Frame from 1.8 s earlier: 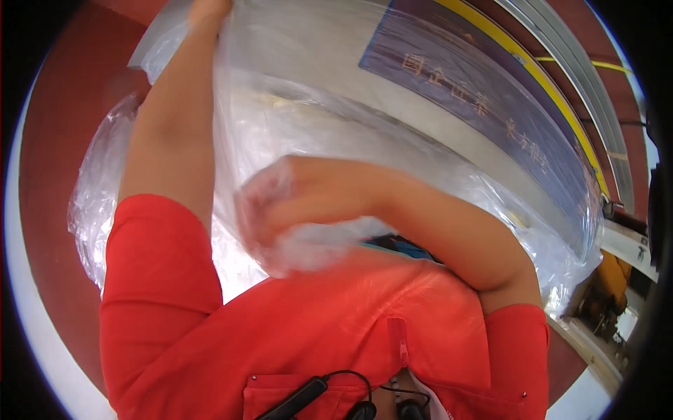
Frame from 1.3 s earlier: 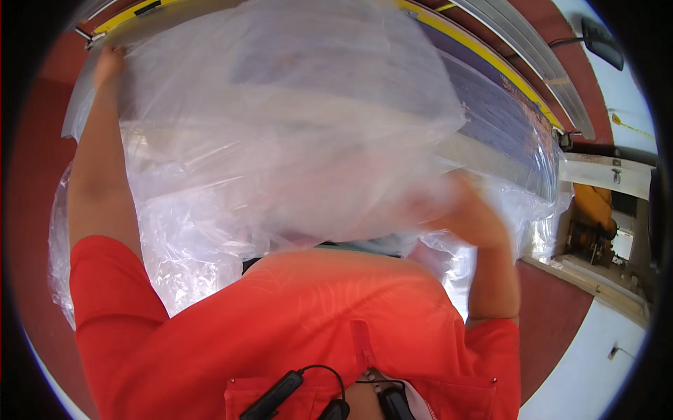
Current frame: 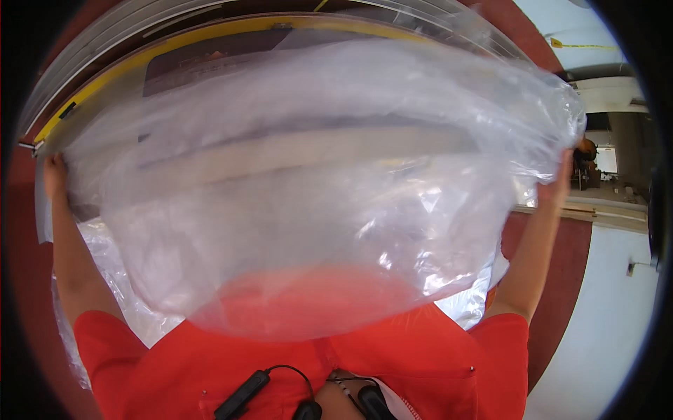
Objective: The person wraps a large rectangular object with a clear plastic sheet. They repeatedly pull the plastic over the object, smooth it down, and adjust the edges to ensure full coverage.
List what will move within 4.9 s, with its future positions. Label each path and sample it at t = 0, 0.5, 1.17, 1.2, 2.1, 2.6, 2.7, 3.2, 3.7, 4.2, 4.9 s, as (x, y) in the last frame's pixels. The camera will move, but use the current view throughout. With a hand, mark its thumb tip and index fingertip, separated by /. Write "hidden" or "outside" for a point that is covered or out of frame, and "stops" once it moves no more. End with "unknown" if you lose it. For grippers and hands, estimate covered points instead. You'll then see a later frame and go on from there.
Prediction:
clear plastic sheet: (305, 184) (316, 161) (296, 165) (298, 164) (314, 159) (307, 173) (307, 174) (298, 181) (290, 142) (277, 140) (281, 137)
left hand: (57, 153)/(54, 158) (58, 152)/(56, 157) (47, 180)/(45, 187) (47, 182)/(45, 189) (47, 178)/(46, 184) (45, 181)/(43, 187) (44, 183)/(43, 188) (30, 213)/(35, 215) (36, 143)/(34, 150) (45, 142)/(41, 147) (40, 128)/(49, 124)
right hand: (569, 152)/(555, 140) (497, 193)/(503, 203) (416, 84)/(440, 69) (420, 86)/(445, 74) (478, 105)/(493, 101) (429, 115)/(455, 93) (430, 110)/(453, 92) (451, 87)/(458, 88) (466, 54)/(468, 61) (469, 54)/(467, 60) (438, 34)/(437, 35)

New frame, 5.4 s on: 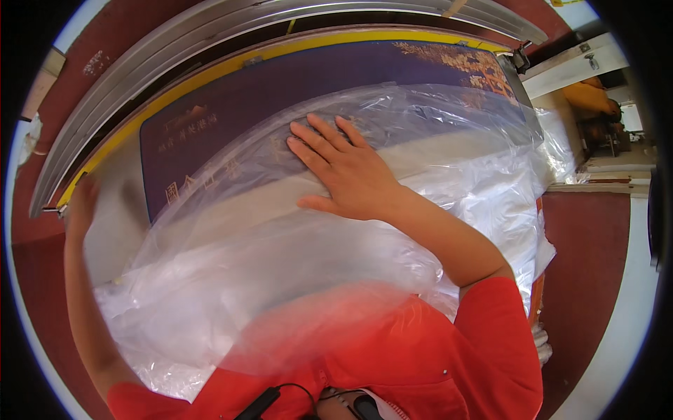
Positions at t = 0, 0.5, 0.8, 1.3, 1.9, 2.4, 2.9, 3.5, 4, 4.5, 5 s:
clear plastic sheet: (300, 231) (345, 211) (355, 205) (358, 207) (338, 216) (343, 180) (267, 204) (226, 244) (214, 241) (232, 268) (309, 244)
left hand: (94, 186)/(92, 179) (377, 91)/(362, 90) (405, 87)/(391, 97) (209, 108)/(214, 103) (74, 246)/(70, 248) (82, 240)/(73, 235) (78, 223)/(77, 230) (80, 211)/(85, 212) (81, 210)/(87, 208) (79, 214)/(82, 218) (78, 215)/(77, 215)
right hand: (307, 193)/(301, 141) (364, 209)/(369, 175) (366, 206)/(366, 177) (359, 114)/(367, 100) (587, 139)/(582, 132) (531, 142)/(543, 136) (484, 95)/(495, 80) (265, 298)/(236, 280) (113, 300)/(120, 300) (566, 164)/(563, 153) (570, 170)/(561, 163)

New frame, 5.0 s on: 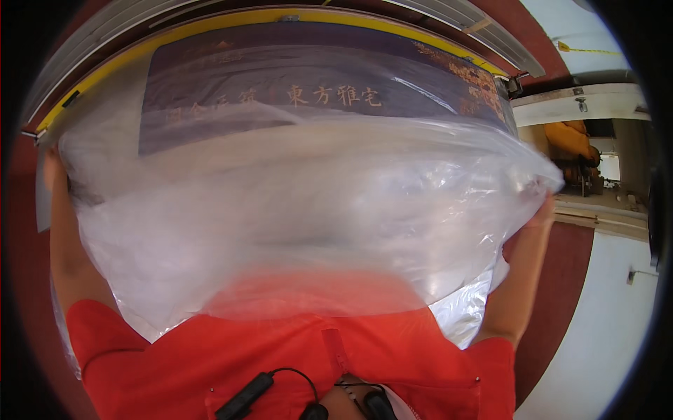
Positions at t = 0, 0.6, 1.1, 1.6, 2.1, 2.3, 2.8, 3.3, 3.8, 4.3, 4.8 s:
clear plastic sheet: (305, 194) (292, 169) (283, 175) (272, 160) (272, 128) (259, 127) (260, 136) (246, 159) (305, 161) (249, 191) (275, 190)
left hand: (55, 145)/(53, 146) (56, 155)/(54, 166) (47, 184)/(49, 185) (17, 230)/(22, 220) (75, 93)/(74, 108) (64, 99)/(70, 107) (61, 104)/(69, 104) (33, 174)/(31, 178) (235, 97)/(225, 103) (76, 124)/(70, 132) (77, 118)/(71, 122)
right hand: (545, 184)/(538, 176) (467, 131)/(469, 109) (410, 104)/(419, 84) (427, 61)/(427, 67) (443, 38)/(448, 49) (447, 41)/(450, 52) (449, 39)/(447, 47) (340, 46)/(338, 53) (416, 76)/(429, 71) (475, 148)/(481, 146) (488, 200)/(483, 203)

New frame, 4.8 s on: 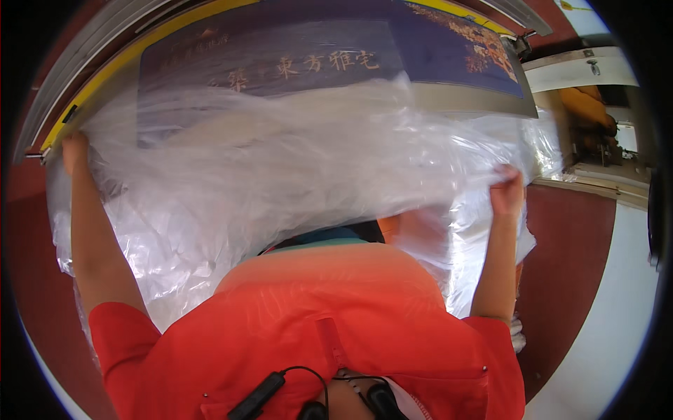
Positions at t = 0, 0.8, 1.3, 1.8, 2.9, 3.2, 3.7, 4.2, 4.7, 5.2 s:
clear plastic sheet: (279, 168) (278, 133) (266, 149) (247, 147) (254, 119) (255, 112) (227, 184) (272, 200) (194, 246) (356, 122)
left hand: (78, 131)/(73, 136) (81, 150)/(79, 156) (76, 187)/(78, 191) (44, 234)/(45, 223) (80, 95)/(90, 99) (76, 91)/(83, 89) (91, 247)/(87, 243) (254, 100)/(254, 100) unknown
right hand: (506, 166)/(501, 168) (425, 96)/(430, 64) (378, 71)/(390, 47) (389, 25)/(394, 30) outside/(424, 3) outside/(411, 3) (242, 79)/(263, 82) (283, 117)/(287, 100) (337, 195)/(345, 194) unknown

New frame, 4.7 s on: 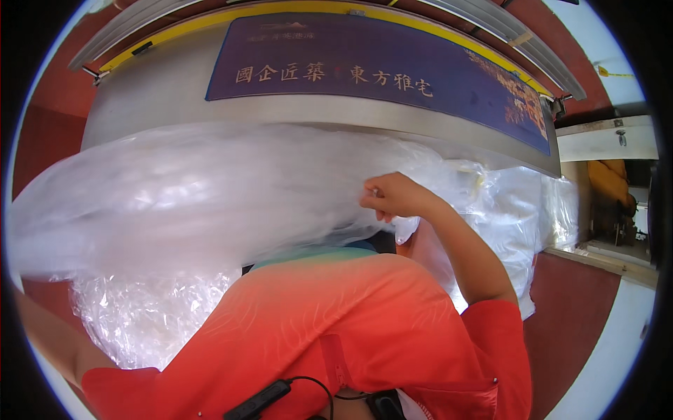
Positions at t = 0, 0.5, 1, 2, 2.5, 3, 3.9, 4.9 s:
clear plastic sheet: (231, 194) (413, 123) (356, 116) (232, 163) (240, 167) (258, 169) (361, 129) (337, 149)
left hand: (20, 167)/(27, 157) (211, 24)/(204, 27) (89, 149)/(84, 154) (118, 97)/(114, 100) (115, 97)/(114, 100) (114, 100)/(112, 103) (106, 108)/(103, 113) (54, 169)/(63, 156)

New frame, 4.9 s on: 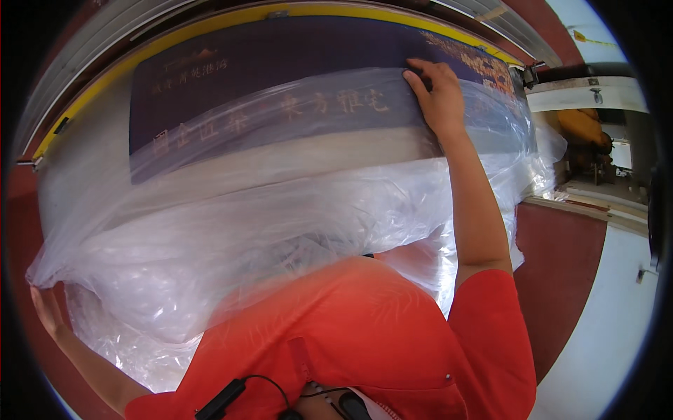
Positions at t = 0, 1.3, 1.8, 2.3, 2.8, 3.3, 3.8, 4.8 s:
clear plastic sheet: (284, 199) (258, 136) (240, 172) (300, 170) (238, 180) (217, 198) (228, 149) (172, 182)
left hand: (32, 289)/(34, 269) (54, 126)/(62, 124) (31, 203)/(29, 204) (282, 90)/(264, 100) (69, 200)/(69, 213) (56, 256)/(57, 262) (77, 87)/(77, 98) (64, 308)/(65, 306)
right hand: (411, 75)/(417, 72) (456, 26)/(449, 32) (334, 36)/(334, 43) (407, 54)/(422, 58) (355, 103)/(380, 57) (384, 27)/(397, 26) (425, 10)/(427, 24) (438, 9)/(428, 21)

